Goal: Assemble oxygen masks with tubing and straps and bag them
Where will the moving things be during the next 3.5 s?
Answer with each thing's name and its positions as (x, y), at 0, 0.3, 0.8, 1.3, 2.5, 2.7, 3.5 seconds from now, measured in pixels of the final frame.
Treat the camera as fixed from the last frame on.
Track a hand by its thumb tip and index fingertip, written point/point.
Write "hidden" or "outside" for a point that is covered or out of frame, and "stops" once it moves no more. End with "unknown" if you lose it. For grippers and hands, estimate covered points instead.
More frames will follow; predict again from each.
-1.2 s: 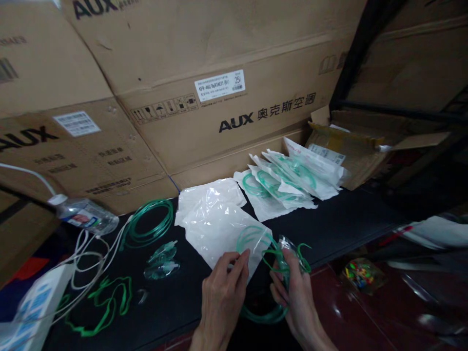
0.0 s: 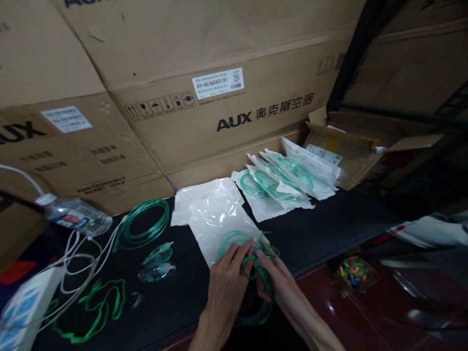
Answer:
white and clear packaging bag: (224, 232) (221, 232) (223, 234) (224, 238) (224, 243) (212, 260) (233, 252)
oxygen mask with green tubing and strap: (252, 265) (251, 264) (247, 264) (238, 258) (230, 253) (224, 265) (234, 254)
left hand: (249, 252)/(254, 243) (246, 251)/(250, 248) (251, 259)/(257, 258) (245, 254)/(251, 252) (234, 291)/(242, 289) (241, 286)/(246, 282) (259, 286)/(266, 286)
right hand: (258, 251)/(251, 251) (257, 255)/(255, 241) (257, 254)/(252, 244) (255, 262)/(252, 248) (256, 263)/(254, 246) (254, 276)/(249, 257) unknown

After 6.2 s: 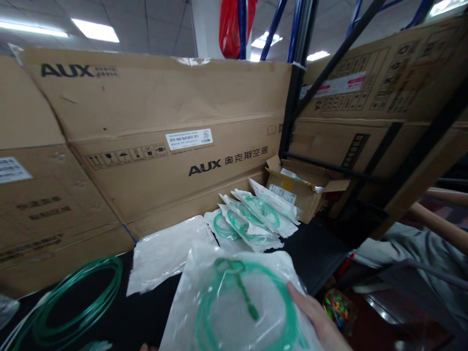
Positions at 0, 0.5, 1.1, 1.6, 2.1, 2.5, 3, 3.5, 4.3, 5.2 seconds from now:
white and clear packaging bag: (238, 304) (286, 184) (292, 200) (291, 206) (292, 205) (277, 198) (275, 199) (271, 201) stops
right hand: (291, 281)/(279, 297) (310, 198)/(298, 196) (279, 213)/(283, 206) (289, 227)/(289, 219) (303, 219)/(303, 214) (276, 205)/(277, 199) unknown

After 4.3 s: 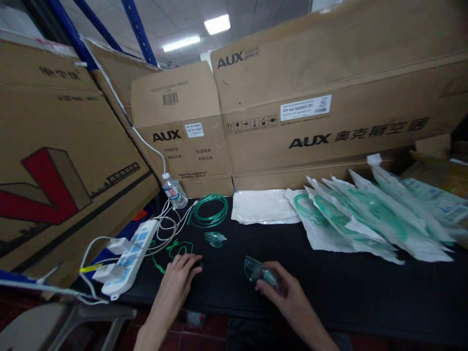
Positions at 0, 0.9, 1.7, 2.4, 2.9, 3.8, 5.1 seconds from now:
clear green oxygen mask: (260, 273) (254, 279) (256, 272) (264, 271) (264, 273) (267, 276) (273, 279)
small metal nose clip: hidden hidden (216, 259) (252, 271) (251, 273) (252, 279) (256, 279)
left hand: (199, 265)/(204, 260) (200, 269)/(201, 263) (218, 260)/(219, 256) (250, 266)/(253, 266) (251, 267)/(252, 271) (251, 273)/(252, 271) (258, 286)/(261, 277)
right hand: (257, 282)/(257, 276) (256, 288)/(255, 276) (260, 278)/(255, 268) (264, 275)/(261, 273) (264, 276)/(262, 273) (271, 282)/(264, 269) (267, 295)/(267, 271)

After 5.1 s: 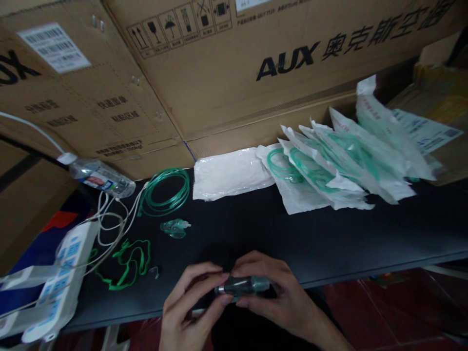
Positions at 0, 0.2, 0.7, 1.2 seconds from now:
clear green oxygen mask: (241, 287) (240, 289) (243, 280) (238, 275)
small metal nose clip: (221, 288) (221, 288) (228, 283) (233, 269)
left hand: (225, 293)/(228, 282) (225, 289)/(218, 274) (230, 289)/(231, 291) (228, 273)/(229, 261)
right hand: (235, 312)/(232, 283) (236, 311)/(232, 285) (247, 300)/(243, 263) (246, 279)/(241, 277)

